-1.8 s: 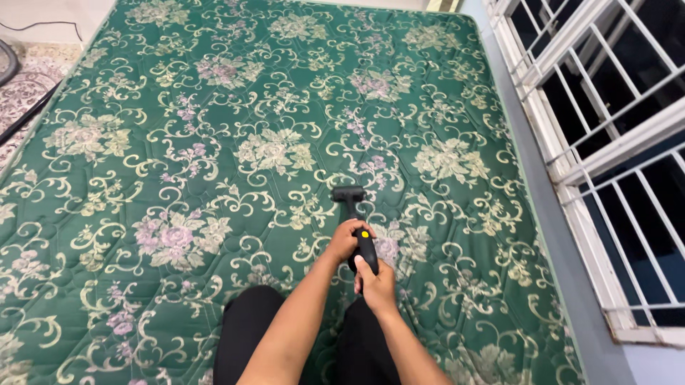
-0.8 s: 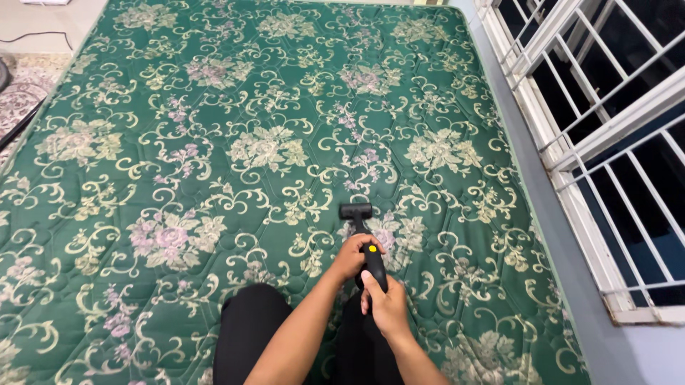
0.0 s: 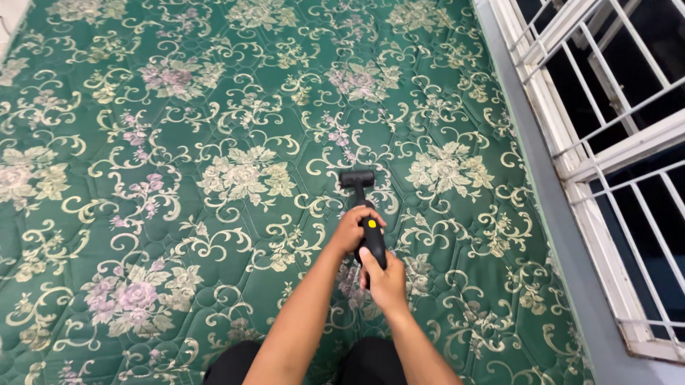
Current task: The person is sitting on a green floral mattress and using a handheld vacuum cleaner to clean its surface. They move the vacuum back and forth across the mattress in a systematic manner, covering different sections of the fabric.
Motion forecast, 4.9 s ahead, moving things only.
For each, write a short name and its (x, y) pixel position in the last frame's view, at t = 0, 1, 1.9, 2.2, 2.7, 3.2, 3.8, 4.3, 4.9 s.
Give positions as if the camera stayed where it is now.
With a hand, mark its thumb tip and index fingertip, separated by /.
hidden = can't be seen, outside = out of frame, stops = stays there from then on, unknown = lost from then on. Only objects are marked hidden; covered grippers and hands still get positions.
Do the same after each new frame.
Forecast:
black handheld vacuum with yellow button: (370, 222) (392, 326) (395, 239) (398, 225) (395, 278) (383, 348) (382, 307) (365, 274) (364, 347)
left hand: (380, 230)/(380, 227) (396, 330)/(403, 323) (402, 245)/(404, 242) (398, 231)/(405, 229) (401, 281)/(401, 278) (392, 348)/(394, 345) (384, 309)/(391, 304) (371, 276)/(375, 272) (365, 347)/(373, 338)
right hand: (365, 251)/(365, 267) (389, 371)/outside (391, 269)/(390, 286) (395, 253)/(394, 271) (390, 312)/(391, 331) outside (381, 345)/(384, 365) (361, 309)/(362, 326) outside

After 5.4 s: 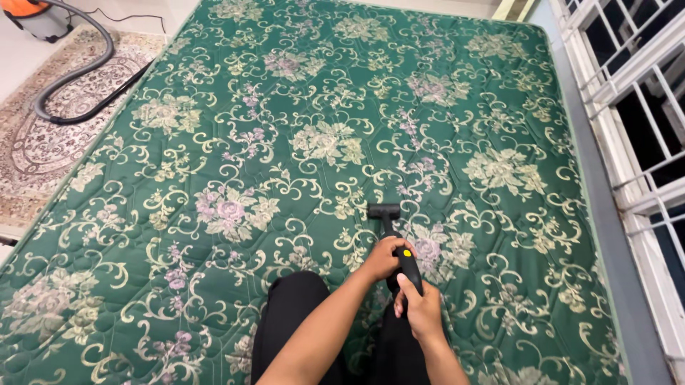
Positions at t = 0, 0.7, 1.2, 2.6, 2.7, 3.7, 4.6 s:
black handheld vacuum with yellow button: (405, 252) (394, 222) (383, 270) (382, 231) (379, 242) (377, 254) (376, 243)
left hand: (403, 262)/(411, 255) (395, 230)/(403, 225) (389, 276)/(393, 274) (385, 237)/(389, 234) (384, 248)/(387, 245) (382, 260)/(385, 257) (380, 249)/(383, 245)
right hand: (403, 277)/(402, 296) (389, 243)/(389, 262) (378, 299)/(381, 316) (377, 254)/(378, 271) (375, 266)/(376, 284) (375, 281)/(377, 299) (373, 266)/(375, 283)

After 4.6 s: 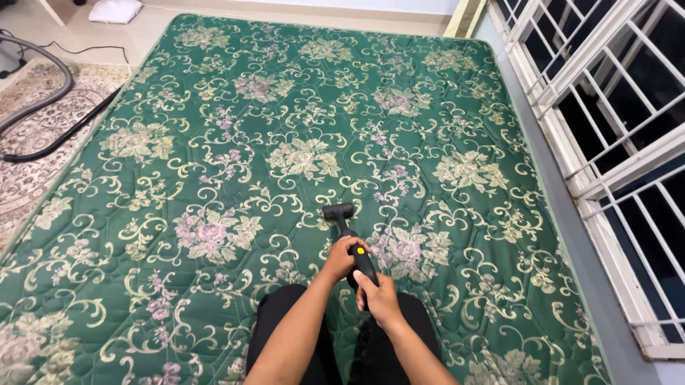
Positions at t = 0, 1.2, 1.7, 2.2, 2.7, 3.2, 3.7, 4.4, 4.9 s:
black handheld vacuum with yellow button: (359, 250) (357, 257) (356, 254) (355, 260) (356, 262) (359, 263) (359, 258) (355, 277) (345, 233)
left hand: (363, 256)/(366, 251) (359, 262)/(364, 257) (356, 258)/(362, 254) (362, 264)/(362, 260) (363, 264)/(363, 261) (367, 266)/(366, 262) (362, 260)/(364, 257) (361, 284)/(361, 279) (349, 239)/(354, 236)
right hand: (358, 273)/(361, 289) (358, 282)/(362, 299) (357, 277)/(361, 293) (354, 286)/(360, 303) (356, 288)/(361, 303) (358, 290)/(364, 305) (358, 284)/(363, 300) (353, 306)/(359, 325) (343, 254)/(347, 270)

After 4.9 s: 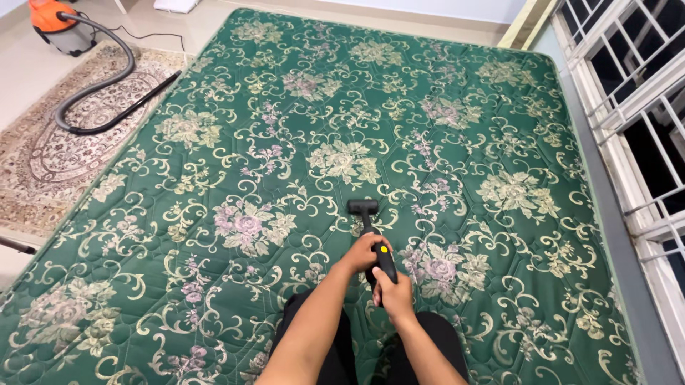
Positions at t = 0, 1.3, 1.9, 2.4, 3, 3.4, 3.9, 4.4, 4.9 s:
black handheld vacuum with yellow button: (381, 248) (361, 231) (352, 226) (344, 282) (342, 248) (339, 211) (338, 188) (334, 240) (330, 264)
left hand: (384, 254)/(389, 251) (367, 238)/(371, 234) (361, 235)/(363, 230) (350, 292)/(356, 282) (346, 258)/(353, 250) (343, 221)/(348, 213) (342, 201)/(349, 192) (337, 250)/(343, 241) (336, 270)/(342, 265)
right hand: (377, 270)/(379, 287) (352, 254)/(354, 267) (342, 249)/(344, 260) (336, 316)/(340, 324) (332, 275)/(335, 286) (329, 233)/(331, 241) (328, 205)/(329, 217) (322, 265)/(325, 275) (318, 305)/(320, 305)

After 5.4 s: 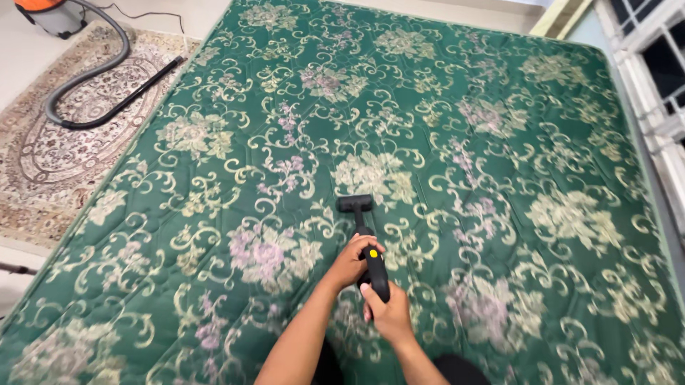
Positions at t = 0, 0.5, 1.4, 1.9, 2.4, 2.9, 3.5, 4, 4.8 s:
black handheld vacuum with yellow button: (371, 252) (374, 178) (383, 173) (394, 231) (404, 306) (406, 302) (407, 242) (414, 205) (424, 283)
left hand: (376, 258)/(379, 250) (378, 188)/(382, 181) (383, 183)/(395, 172) (395, 240)/(403, 232) (404, 311)/(413, 300) (404, 307)/(413, 297) (406, 251)/(413, 242) (414, 215)/(420, 208) (427, 291)/(433, 282)
right hand: (365, 287)/(366, 295) (367, 201)/(369, 211) (379, 194)/(382, 206) (388, 256)/(391, 271) (399, 345)/(403, 363) (399, 340)/(403, 358) (402, 270)/(405, 284) (409, 227)/(412, 241) (417, 317)/(419, 332)

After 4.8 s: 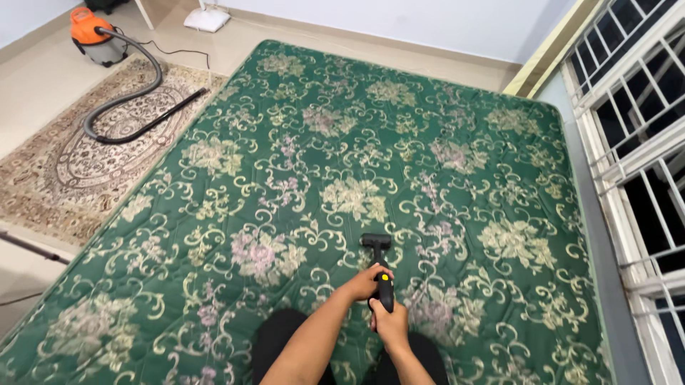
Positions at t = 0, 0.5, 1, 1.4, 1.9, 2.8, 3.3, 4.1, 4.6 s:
black handheld vacuum with yellow button: (383, 276) (382, 305) (386, 287) (393, 262) (401, 226) (404, 248) (401, 296) (399, 300) (406, 268)
left hand: (387, 285)/(392, 278) (389, 314)/(392, 305) (389, 297)/(393, 289) (396, 270)/(398, 264) (407, 231)/(407, 228) (406, 256)/(410, 251) (401, 305)/(408, 297) (403, 307)/(407, 300) (405, 277)/(412, 271)
right hand: (373, 299)/(374, 311) (370, 333)/(373, 344) (375, 310)/(377, 323) (381, 283)/(382, 293) (390, 243)/(391, 252) (395, 266)/(395, 275) (391, 324)/(393, 335) (387, 326)/(390, 339) (395, 289)/(395, 299)

